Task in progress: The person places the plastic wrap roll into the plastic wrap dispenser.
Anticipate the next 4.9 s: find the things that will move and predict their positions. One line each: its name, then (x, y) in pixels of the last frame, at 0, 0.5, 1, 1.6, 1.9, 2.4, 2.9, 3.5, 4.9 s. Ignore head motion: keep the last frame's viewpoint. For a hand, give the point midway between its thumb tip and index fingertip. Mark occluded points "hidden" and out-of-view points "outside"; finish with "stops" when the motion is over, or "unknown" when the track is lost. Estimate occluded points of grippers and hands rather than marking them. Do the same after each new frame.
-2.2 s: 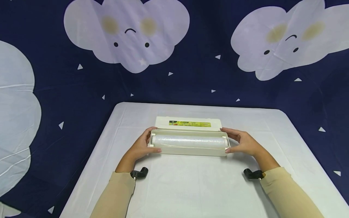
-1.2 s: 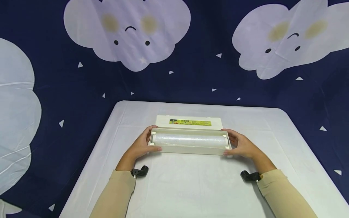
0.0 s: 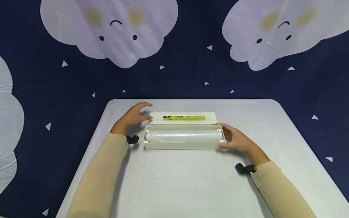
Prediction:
white dispenser lid with yellow-green label: (183, 118) (183, 118) (183, 117) (180, 108) (179, 102) (178, 103) (182, 108) (186, 112) (185, 123)
left hand: (152, 111) (158, 118) (159, 118) (157, 111) (154, 108) (152, 109) (155, 112) (157, 116) (153, 126)

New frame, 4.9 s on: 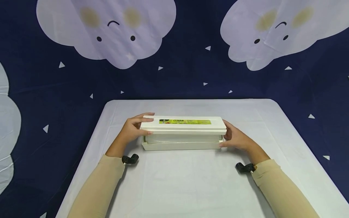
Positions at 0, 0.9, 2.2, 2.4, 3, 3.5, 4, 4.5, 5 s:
white dispenser lid with yellow-green label: (184, 124) (184, 129) (183, 133) stops
left hand: (152, 127) (151, 135) (152, 141) stops

